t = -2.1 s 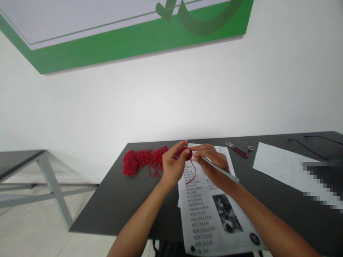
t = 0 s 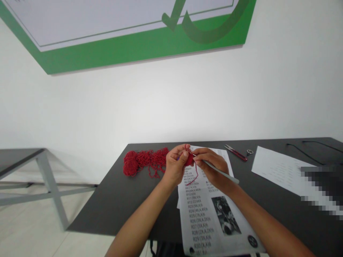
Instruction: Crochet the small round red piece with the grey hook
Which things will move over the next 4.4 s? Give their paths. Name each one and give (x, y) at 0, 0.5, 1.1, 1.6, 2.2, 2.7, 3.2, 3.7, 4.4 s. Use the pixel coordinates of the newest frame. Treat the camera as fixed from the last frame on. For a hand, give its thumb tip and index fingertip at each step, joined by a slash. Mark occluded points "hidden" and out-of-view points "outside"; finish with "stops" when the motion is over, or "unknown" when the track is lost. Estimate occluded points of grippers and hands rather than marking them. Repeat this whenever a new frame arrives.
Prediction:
small round red crochet piece: (189, 158) (184, 157) (183, 156) (185, 157) (194, 159) (194, 159) (196, 158) (194, 160) (193, 159)
grey crochet hook: (215, 168) (216, 170) (215, 170) (220, 164) (216, 157) (217, 161) (222, 157) (216, 166) (216, 172)
left hand: (189, 152)/(189, 147) (185, 151)/(186, 147) (182, 150)/(184, 148) (184, 155)/(186, 151) (196, 155)/(192, 154) (198, 155)/(195, 152) (184, 147)/(189, 162) (195, 154)/(193, 145) (196, 155)/(189, 144)
right hand: (196, 161)/(193, 162) (198, 163)/(194, 163) (196, 163)/(193, 163) (204, 157)/(201, 161) (204, 152)/(200, 154) (196, 155)/(196, 154) (199, 153)/(200, 151) (197, 156)/(197, 155) (198, 159)/(195, 157)

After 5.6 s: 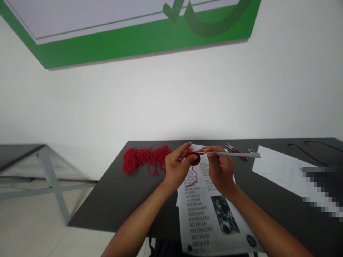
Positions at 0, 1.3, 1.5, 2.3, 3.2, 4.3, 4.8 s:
small round red crochet piece: (194, 158) (193, 155) (190, 155) (182, 150) (191, 154) (183, 154) (188, 154)
grey crochet hook: (228, 154) (213, 175) (220, 166) (213, 168) (212, 174) (218, 164) (218, 155)
left hand: (197, 156)/(192, 143) (194, 151)/(195, 146) (192, 151)/(188, 142) (185, 148)/(185, 142) (192, 151)/(192, 144) (181, 151)/(186, 146) (195, 154)/(191, 146)
right hand: (208, 150)/(203, 152) (199, 161)/(193, 154) (199, 158)/(194, 156) (195, 157)/(193, 157) (197, 159)/(192, 153) (204, 157)/(201, 160) (207, 149)/(203, 149)

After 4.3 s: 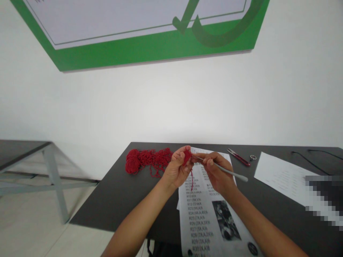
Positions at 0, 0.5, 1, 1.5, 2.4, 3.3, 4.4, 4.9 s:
small round red crochet piece: (187, 156) (191, 157) (193, 158) (193, 158) (196, 158) (195, 158) (191, 157) (193, 158)
grey crochet hook: (221, 168) (220, 159) (228, 158) (229, 163) (220, 167) (206, 176) (217, 157) (221, 168)
left hand: (185, 153)/(189, 149) (198, 157)/(194, 149) (200, 158)/(196, 149) (197, 158)/(196, 150) (199, 161)/(199, 151) (196, 153)/(195, 148) (194, 155)/(192, 147) (195, 157)/(197, 148)
right hand: (207, 161)/(204, 163) (210, 153)/(206, 153) (210, 152)/(208, 153) (207, 156)/(205, 157) (203, 158)/(198, 158) (198, 166)/(193, 159) (210, 151)/(205, 155) (201, 159)/(196, 157)

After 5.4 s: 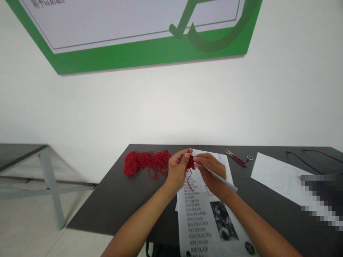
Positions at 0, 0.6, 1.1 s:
left hand: (191, 154)/(192, 151) (187, 155)/(187, 149) (182, 153)/(186, 152)
right hand: (196, 164)/(192, 161) (197, 165)/(193, 165) (201, 163)/(198, 166)

